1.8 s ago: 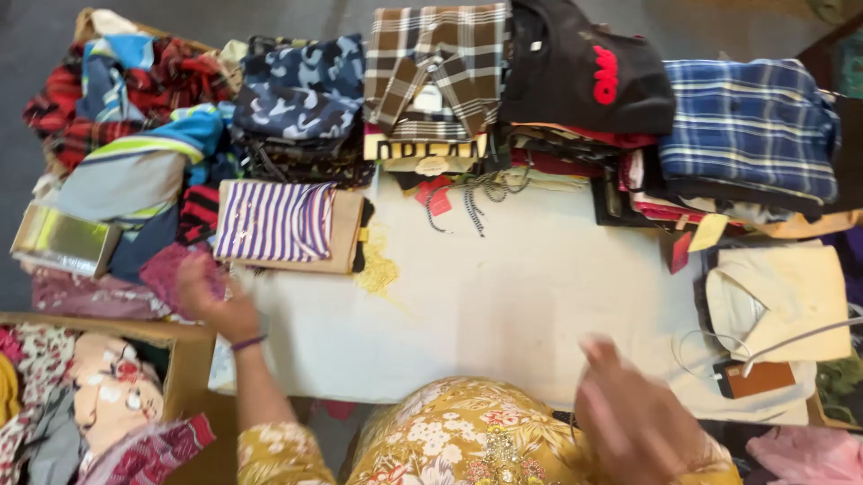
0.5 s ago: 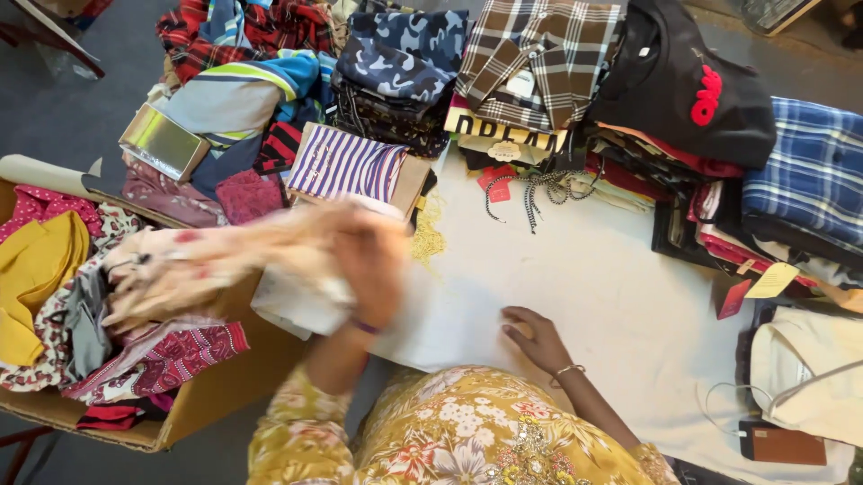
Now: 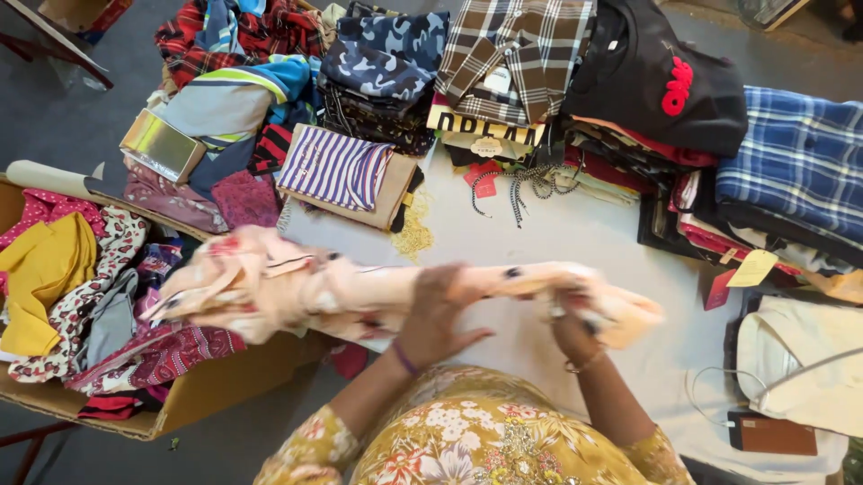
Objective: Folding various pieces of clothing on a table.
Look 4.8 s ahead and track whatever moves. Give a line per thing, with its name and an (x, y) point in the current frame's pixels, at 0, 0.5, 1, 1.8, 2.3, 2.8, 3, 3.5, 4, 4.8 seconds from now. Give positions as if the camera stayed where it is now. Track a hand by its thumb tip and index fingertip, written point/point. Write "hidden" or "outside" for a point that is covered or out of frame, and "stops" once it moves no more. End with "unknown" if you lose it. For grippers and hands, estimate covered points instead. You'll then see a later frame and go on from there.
peach floral shirt: (371, 290) (500, 275) (493, 274) (705, 385) (567, 278) (507, 277) (502, 278) (499, 279) (498, 278) (502, 287)
left hand: (489, 333)/(475, 289) (428, 328)/(423, 293) (482, 335)/(498, 282) (545, 335)/(560, 321) (412, 300)/(423, 302) (379, 374)/(380, 344) (370, 354)/(373, 347) (369, 388)/(379, 356) (326, 323)/(338, 306) (365, 305)/(360, 295)
right hand: (557, 294)/(545, 279) (618, 281)/(644, 283) (592, 269)/(574, 261) (708, 378)/(696, 343) (562, 213)/(589, 175) (473, 363)/(473, 325) (478, 383)/(478, 347) (537, 338)/(529, 318) (540, 354)/(533, 335) (576, 437)/(566, 413)

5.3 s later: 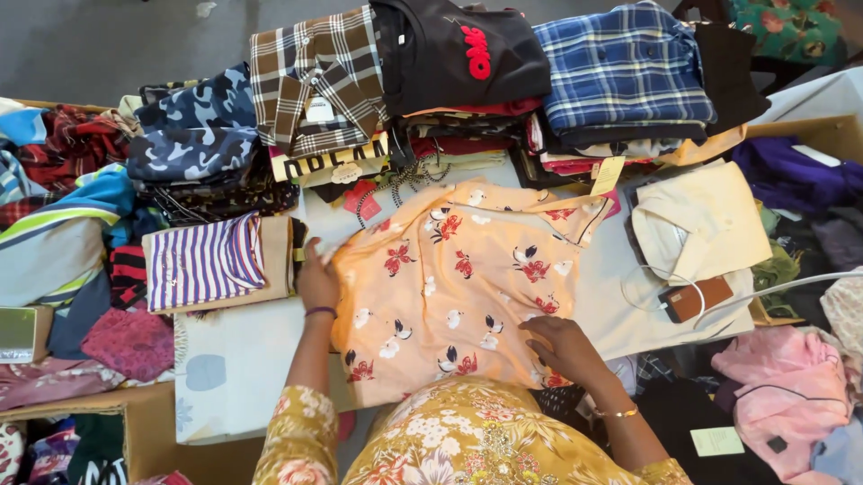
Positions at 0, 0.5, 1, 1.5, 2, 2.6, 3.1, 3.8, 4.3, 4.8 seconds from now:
peach floral shirt: (456, 290) (448, 296) (446, 303) (432, 317) (436, 316) (435, 300) (434, 297) (433, 303) (433, 309) (438, 308)
left hand: (332, 265)/(315, 240) (365, 266)/(349, 245) (365, 285)/(349, 263) (353, 269)/(354, 253) (325, 254)/(305, 228) (291, 252)/(288, 243) (294, 243)/(283, 229) (307, 285)/(312, 249) (276, 312)/(281, 312) (323, 398)/(315, 395)
right hand: (529, 342)/(524, 326) (538, 253)/(537, 242) (537, 226)/(542, 217) (476, 284)/(469, 266) (553, 263)/(551, 257) (618, 225)/(622, 220) (579, 203)/(586, 194) (524, 240)/(532, 216) (545, 247)/(549, 231) (546, 305)/(557, 290)

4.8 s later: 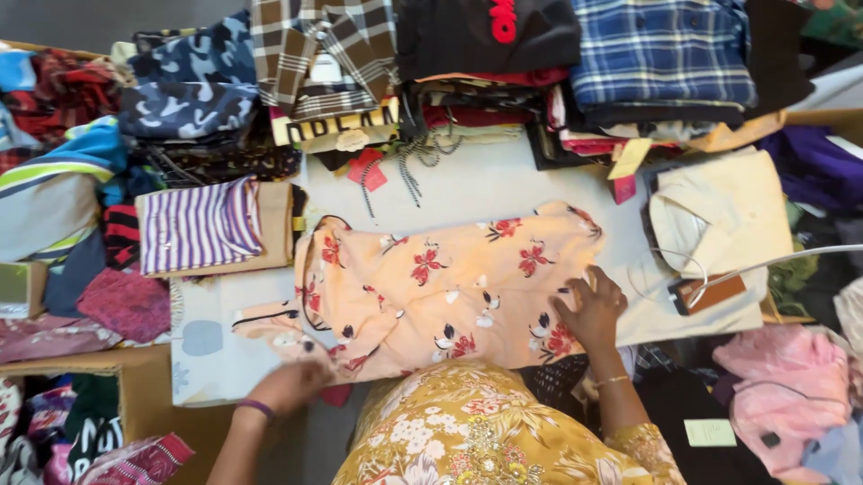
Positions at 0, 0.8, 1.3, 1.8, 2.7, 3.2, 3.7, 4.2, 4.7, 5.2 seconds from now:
peach floral shirt: (445, 294) (450, 299) (461, 283) (447, 271) (448, 277) (448, 279) (454, 276) (458, 273) (454, 277) (439, 267)
left hand: (326, 377)/(317, 372) (298, 254)/(301, 238) (289, 211)/(288, 199) (369, 224)/(363, 197) (359, 226)/(337, 197) (372, 229)/(360, 202) (378, 229)/(359, 199) (380, 229)/(359, 198) (364, 229)/(343, 202) (272, 349)/(259, 333)
right hand: (558, 297)/(570, 282) (621, 222)/(614, 220) (666, 197)/(661, 203) (520, 218)/(533, 195) (585, 256)/(587, 254) (508, 245)/(516, 219) (597, 198)/(607, 201) (635, 196)/(635, 190) (564, 213)/(587, 188) (508, 255)/(511, 242)

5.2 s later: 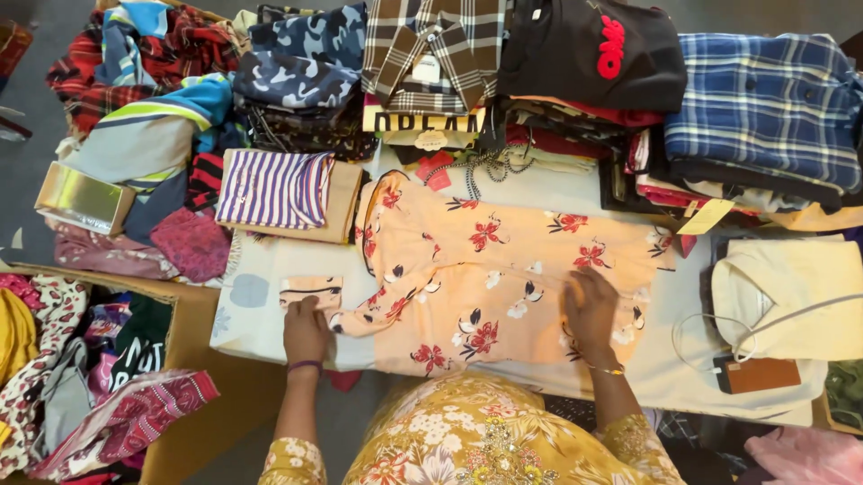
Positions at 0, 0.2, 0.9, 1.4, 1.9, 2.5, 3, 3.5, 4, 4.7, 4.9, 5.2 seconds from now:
left hand: (319, 313)/(312, 295) (327, 301)/(329, 290) (397, 249)/(412, 230) (413, 210)/(412, 206) (410, 212)/(407, 206) (428, 230)/(423, 198) (406, 286)/(383, 254) (378, 313)/(375, 312) (365, 319)/(375, 305) (361, 275)/(356, 269) (375, 277)/(368, 261) (429, 313)/(414, 267)
right hand: (566, 286)/(572, 274) (500, 292)/(501, 276) (551, 292)/(549, 272) (615, 284)/(622, 264) (664, 266)/(664, 269) (630, 276)/(650, 257) (613, 299)/(633, 287) (598, 354)/(616, 359) (626, 358)/(678, 366) (619, 358)/(643, 354) (626, 354)/(650, 346) (542, 323)/(549, 303)

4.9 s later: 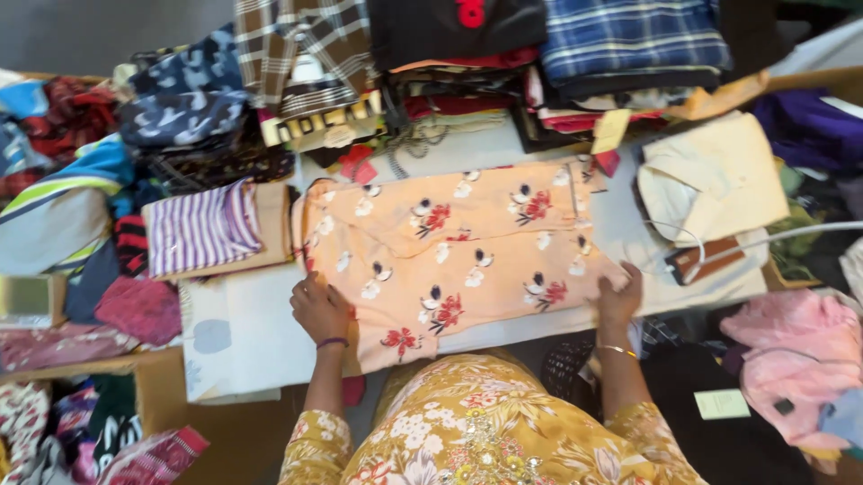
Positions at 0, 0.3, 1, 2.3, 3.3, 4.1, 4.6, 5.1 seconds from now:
peach floral shirt: (452, 253) (432, 250) (443, 255) stops
left hand: (331, 286)/(319, 274) (400, 302)/(370, 264) (400, 312)/(369, 272) stops
right hand: (597, 275)/(616, 260) (504, 274)/(505, 252) (604, 222)/(617, 210) (544, 227)/(547, 203) (576, 209)/(578, 200) (587, 191)/(597, 187) (564, 198)/(558, 177) (618, 206)/(613, 193)

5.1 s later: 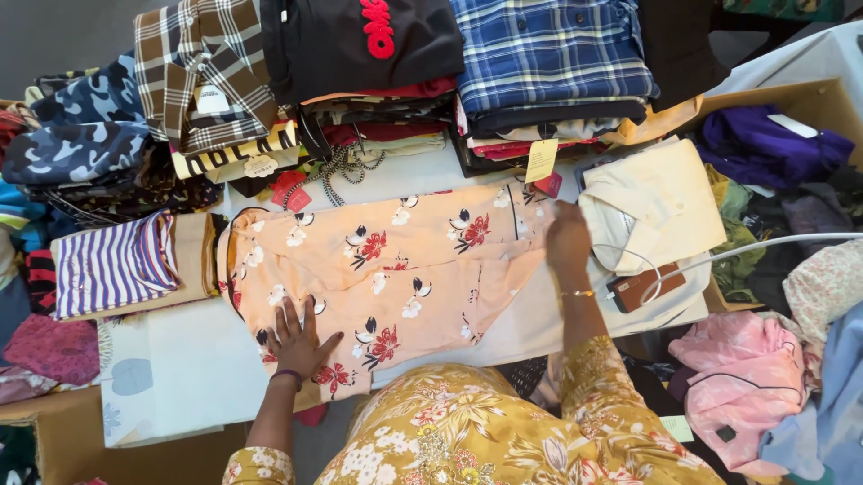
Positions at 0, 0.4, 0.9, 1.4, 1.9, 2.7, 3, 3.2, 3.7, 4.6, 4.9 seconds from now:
peach floral shirt: (380, 278) (385, 277) (391, 276) (393, 278) (406, 280) (388, 280) (391, 282) (389, 280) (394, 283) (399, 256) (390, 256)
left hand: (342, 335)/(308, 297) (343, 335)/(308, 295) (345, 334)/(311, 295) (345, 335)/(312, 295) (339, 345)/(297, 321) (319, 427)/(315, 417) (296, 414)/(300, 410) (287, 406)/(291, 405) (302, 440)/(271, 389) (275, 247)/(258, 233) (302, 355)/(248, 350)
right hand: (549, 222)/(544, 208) (480, 285)/(478, 272) (568, 290)/(562, 283) (557, 280)/(548, 264) (559, 295)/(572, 283) (538, 321)/(543, 314) (542, 316)/(546, 314) (548, 319)/(556, 323) (555, 340)/(547, 318) (516, 205)/(529, 182) (500, 240)/(511, 213)

